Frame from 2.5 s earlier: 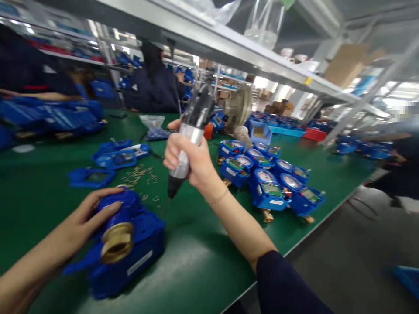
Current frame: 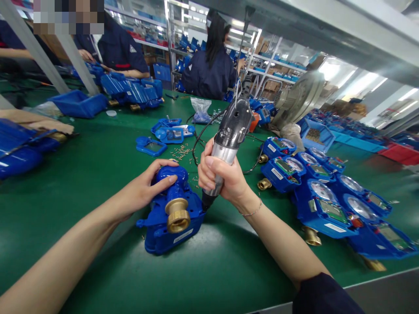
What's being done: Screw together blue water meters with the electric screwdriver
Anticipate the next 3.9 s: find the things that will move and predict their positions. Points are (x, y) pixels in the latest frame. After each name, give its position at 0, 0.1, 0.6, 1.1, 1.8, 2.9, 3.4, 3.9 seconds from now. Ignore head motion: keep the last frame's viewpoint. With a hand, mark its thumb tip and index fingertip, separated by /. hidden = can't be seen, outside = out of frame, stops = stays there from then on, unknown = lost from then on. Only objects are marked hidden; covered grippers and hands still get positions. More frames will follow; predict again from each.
blue water meter with brass fittings: (173, 213) (173, 213) (173, 217) (165, 226) (164, 222) (160, 225) (160, 228) (164, 223)
black and silver electric screwdriver: (225, 153) (225, 153) (219, 137) (212, 114) (101, 95) (118, 153) (97, 153) hidden
left hand: (178, 175)/(177, 164) (178, 175)/(177, 164) (164, 187)/(161, 174) (179, 218)/(180, 199) (153, 216)/(175, 187) (137, 217)/(146, 202) (132, 222)/(134, 214) (139, 215)/(152, 197)
right hand: (203, 159)/(209, 155) (204, 158)/(210, 155) (197, 145)/(204, 142) (193, 116)/(199, 109) unknown

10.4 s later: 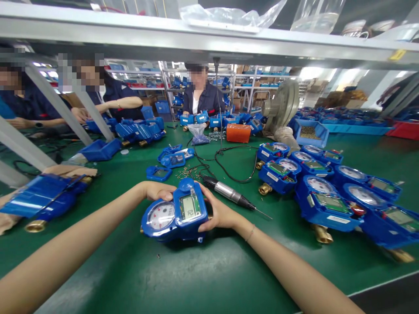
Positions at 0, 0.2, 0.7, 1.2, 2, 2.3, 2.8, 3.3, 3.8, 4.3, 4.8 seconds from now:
blue water meter with brass fittings: (175, 215) (177, 214) (179, 215) (180, 213) (179, 211) (180, 210) (184, 213) (182, 211) (182, 214) (183, 213) (175, 228)
left hand: (173, 200)/(187, 206) (177, 199)/(195, 179) (192, 227)/(206, 195) (191, 225)/(206, 197) (181, 222)/(206, 197) (180, 224)/(206, 197) (177, 233)/(209, 195) (178, 228)/(206, 201) (177, 231)/(204, 203) (178, 230)/(204, 202) (183, 236)/(203, 198)
right hand: (197, 235)/(196, 182) (191, 236)/(197, 186) (188, 237)/(197, 194) (187, 236)/(199, 197) (187, 234)/(199, 196) (187, 235)/(199, 197) (187, 235)/(198, 196) (187, 235)/(198, 198) (186, 239)/(199, 195) (186, 238)/(198, 196) (201, 230)/(191, 194)

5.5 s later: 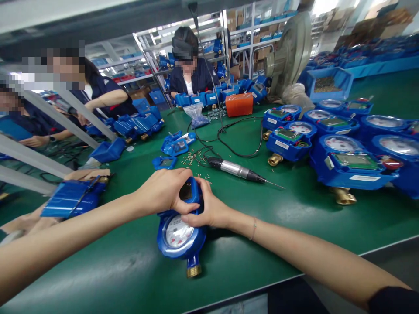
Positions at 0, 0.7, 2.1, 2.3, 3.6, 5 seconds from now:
blue water meter with brass fittings: (182, 222) (182, 223) (182, 221) (182, 221) (185, 221) (176, 196)
left hand: (197, 203)/(189, 184) (196, 205)/(192, 184) (203, 207)/(199, 187) (203, 207)/(200, 188) (190, 219)/(180, 188) (171, 206)/(161, 178)
right hand: (180, 222)/(191, 179) (180, 224)/(191, 178) (180, 227)/(198, 180) (181, 227)/(199, 181) (198, 225)/(193, 185) (177, 186)/(181, 161)

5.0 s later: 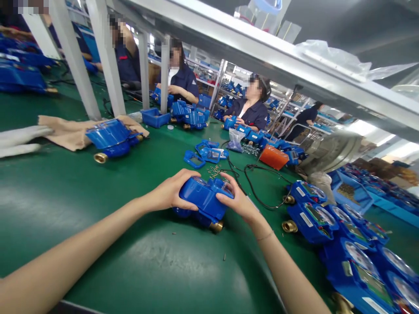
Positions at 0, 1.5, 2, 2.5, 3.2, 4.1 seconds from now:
blue water meter with brass fittings: (204, 201) (202, 210) (208, 214) stops
left hand: (196, 208)/(200, 177) (210, 233)/(235, 191) (205, 238)/(230, 195) (201, 232)/(233, 201) (200, 228)/(232, 201) (205, 230)/(234, 199)
right hand: (216, 195)/(221, 174) (192, 244)/(232, 186) (188, 244)/(229, 187) stops

